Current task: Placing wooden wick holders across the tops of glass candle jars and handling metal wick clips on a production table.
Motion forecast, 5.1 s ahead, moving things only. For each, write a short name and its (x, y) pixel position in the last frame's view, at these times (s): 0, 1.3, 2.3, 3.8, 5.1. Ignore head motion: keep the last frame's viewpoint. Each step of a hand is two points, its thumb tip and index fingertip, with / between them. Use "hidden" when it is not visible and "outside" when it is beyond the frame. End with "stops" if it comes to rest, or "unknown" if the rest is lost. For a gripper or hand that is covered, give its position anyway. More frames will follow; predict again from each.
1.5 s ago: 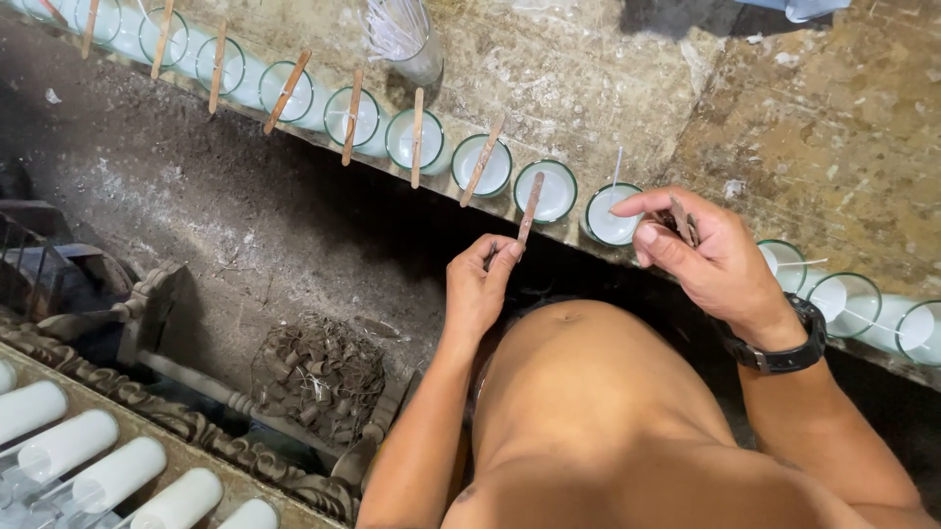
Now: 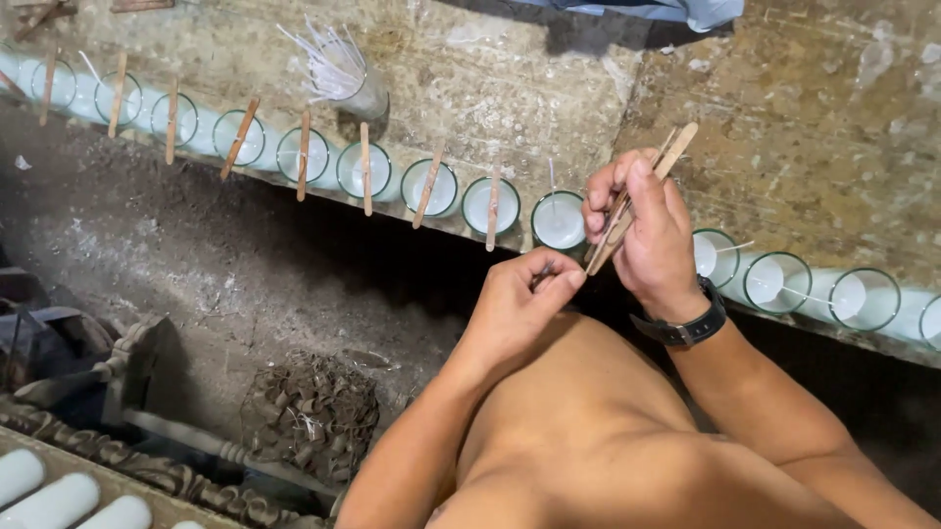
tan wooden wick stick: (643, 198) (531, 172) (546, 168) (571, 231) (576, 214)
bunch of wooden wick sticks: (635, 203) (605, 166) (600, 179) (707, 170) (730, 190)
left hand: (578, 277)/(579, 277) (524, 226)/(537, 237) (537, 220)/(547, 232) (549, 267)/(543, 287) (627, 279)/(622, 289)
right hand: (642, 160)/(618, 175) (589, 173)/(588, 162) (581, 184)/(579, 177) (679, 173)/(673, 171) (711, 206)/(691, 213)

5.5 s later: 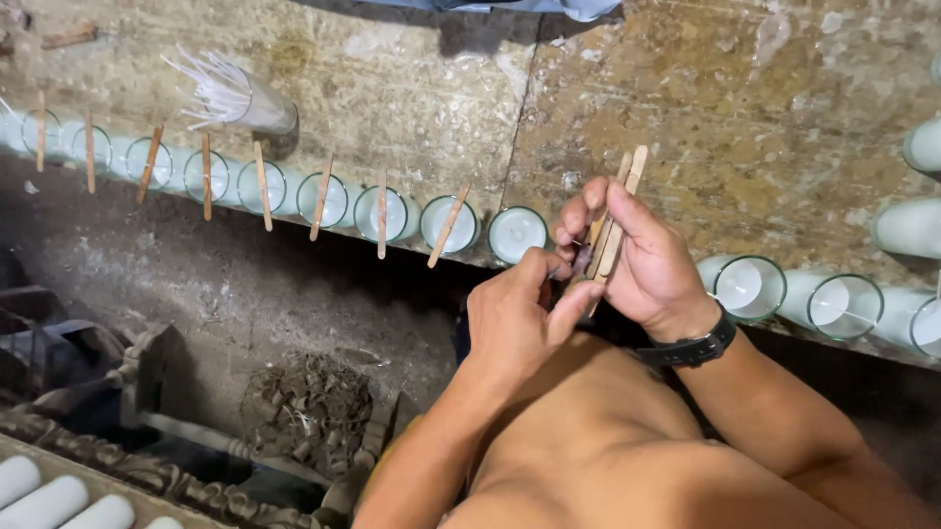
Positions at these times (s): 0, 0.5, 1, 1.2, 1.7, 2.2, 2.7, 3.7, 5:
yellowish wooden wick stick: (593, 247) (584, 252) (589, 225) (616, 215) (641, 202) (642, 207) (646, 205) (672, 175) (493, 221)
bunch of wooden wick sticks: (617, 220) (633, 200) (657, 204) (694, 199) (732, 195) (733, 207) (712, 217) (805, 154) (529, 242)
left hand: (597, 287)/(563, 276) (564, 293)/(557, 299) (574, 260)/(569, 257) (589, 245)/(589, 233) (612, 230)/(614, 230) (622, 232)/(620, 234) (636, 219)/(630, 204) (635, 202)/(628, 177) (489, 269)/(498, 274)
right hand: (613, 186)/(588, 199) (607, 208)/(585, 215) (622, 192)/(624, 205) (657, 183)/(656, 200) (700, 174)/(682, 191) (705, 181)/(686, 209) (686, 188)/(675, 211) (766, 136)/(733, 159) (523, 259)/(499, 222)

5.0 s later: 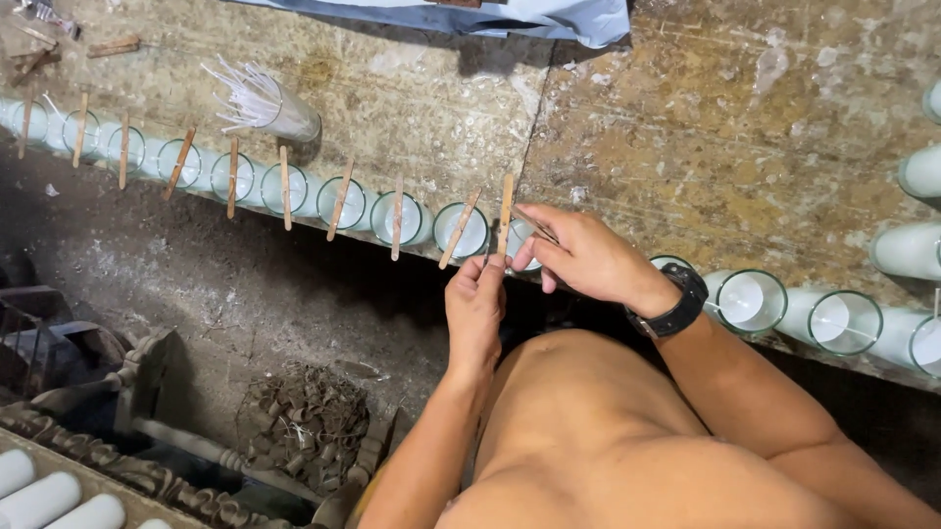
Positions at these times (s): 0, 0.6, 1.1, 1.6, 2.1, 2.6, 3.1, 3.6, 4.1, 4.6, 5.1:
yellowish wooden wick stick: (506, 215) (507, 215) (515, 224) (532, 232) (530, 242) stops
dark brown wooden wick stick: hidden hidden hidden (632, 253) (634, 246) (588, 231) (611, 252) (607, 258) (600, 251) (603, 255) (606, 269)
bunch of wooden wick sticks: (541, 231) (538, 231) (552, 225) (651, 191) (664, 209) (736, 158) (652, 230) (642, 229) (639, 229) (699, 219) (708, 277)
left hand: (499, 260)/(508, 265) (504, 259)/(510, 271) (509, 263)/(516, 276) (522, 267)/(525, 279) (489, 289)/(515, 284) (585, 273)/(593, 293) (604, 279)/(607, 304) (607, 282)/(601, 309) (607, 283)/(595, 312) (598, 292)/(575, 317) (579, 324)/(573, 320)
right hand: (534, 246)/(512, 212) (532, 245)/(510, 229) (551, 240)/(527, 216) (636, 175)/(607, 154) (651, 187)/(629, 160) (695, 179)/(669, 152) (653, 250)/(632, 223) (641, 247)/(620, 237) (632, 247)/(614, 241) (675, 224)/(643, 209) (682, 258)/(645, 241)

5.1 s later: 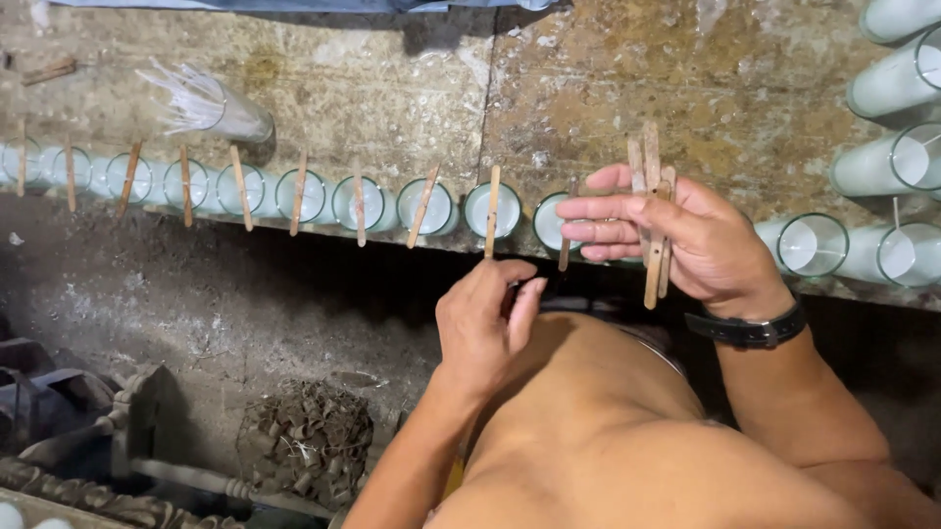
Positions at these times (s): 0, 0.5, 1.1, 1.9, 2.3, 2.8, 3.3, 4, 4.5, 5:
light wooden wick stick: hidden hidden hidden (784, 286) (800, 260) (798, 269) (778, 309) (707, 329) (647, 293) (686, 326)
bunch of wooden wick sticks: (653, 213) (560, 337) (533, 412) (810, 304) (851, 257) (839, 228) (795, 283) (725, 332) (703, 297) (736, 274)
small pointed metal tool: hidden hidden hidden hidden (749, 333) (746, 306) hidden hidden (627, 348) hidden
left hand: (534, 279)/(529, 276) (482, 363)/(483, 359) (382, 427)/(385, 454) (752, 372)/(744, 363) (781, 328)/(773, 349) (743, 315)/(732, 302) (780, 340)/(765, 341) (710, 355)/(698, 346) (620, 359)/(611, 341) (658, 354)/(657, 341)
right hand: (625, 197)/(590, 188) (531, 339)/(506, 315) (505, 401)/(480, 378) (783, 297)/(740, 268) (822, 252)/(763, 242) (820, 254)/(778, 253) (774, 301)/(746, 301) (716, 329)/(706, 325) (684, 300)/(680, 290) (710, 295)/(696, 295)

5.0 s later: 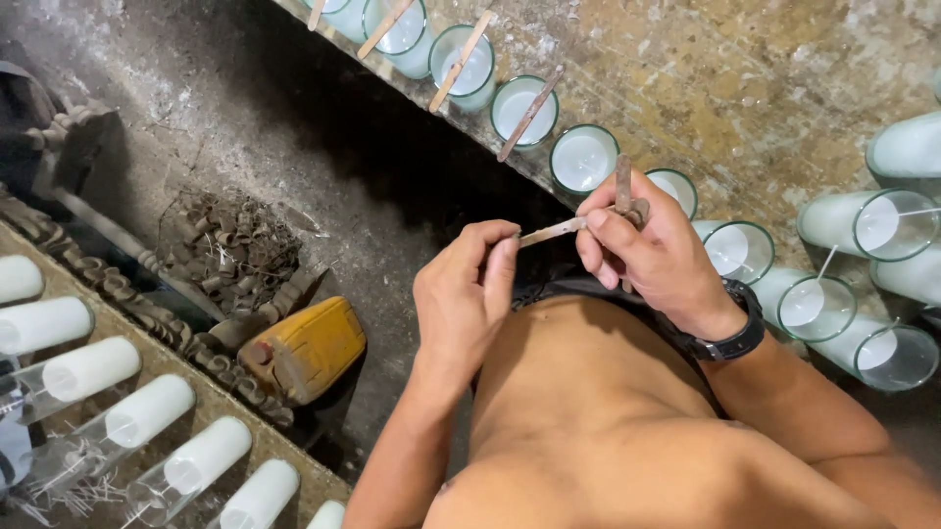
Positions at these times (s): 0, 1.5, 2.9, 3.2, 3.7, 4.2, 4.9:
light wooden wick stick: (553, 231) (625, 177) (603, 145) (601, 148) (609, 159) (596, 145) (593, 157)
bunch of wooden wick sticks: (628, 203) (673, 200) (651, 183) (638, 182) (689, 183) (714, 172) (737, 224)
left hand: (511, 242)/(517, 230) (591, 207)/(592, 219) (575, 185)/(576, 202) (579, 188)/(587, 213) (583, 191)/(576, 211) (567, 179)/(569, 198) (552, 208)/(553, 218)
right hand: (592, 213)/(581, 209) (649, 218)/(614, 169) (639, 210)/(616, 151) (629, 215)/(602, 164) (677, 192)/(649, 146) (700, 182)/(671, 138) (739, 161)/(702, 149)

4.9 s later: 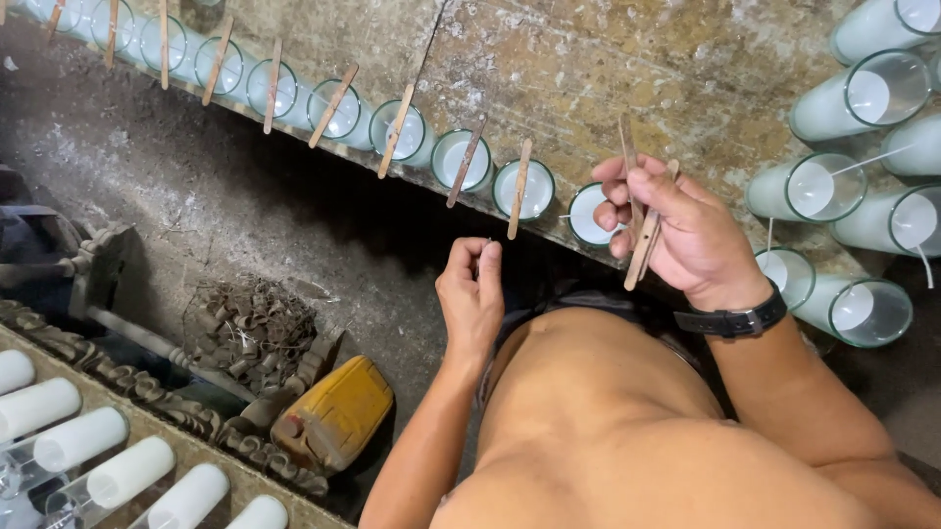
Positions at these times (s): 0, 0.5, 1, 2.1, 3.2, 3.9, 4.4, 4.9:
light wooden wick stick: (631, 173) (605, 183) (582, 214) (561, 217) (603, 235) (608, 221) stops
light wooden wick stick: hidden hidden hidden hidden hidden (688, 273) (598, 315) (624, 317)
bunch of wooden wick sticks: (648, 228) (638, 254) (623, 247) (703, 262) (715, 256) (721, 252) hidden hidden
left hand: (489, 246)/(494, 254) (544, 249)/(554, 241) (553, 259)/(547, 256) (551, 252)/(560, 269) (594, 264)/(565, 291) (566, 279)/(559, 299) (568, 340)/(564, 346) (589, 355)/(589, 359)
right hand: (631, 174)/(602, 169) (611, 183)/(577, 188) (576, 214)/(571, 222) (684, 216)/(665, 204) (696, 209)/(676, 199) (712, 216)/(701, 183) (616, 272)/(600, 244) (747, 315)/(747, 275)

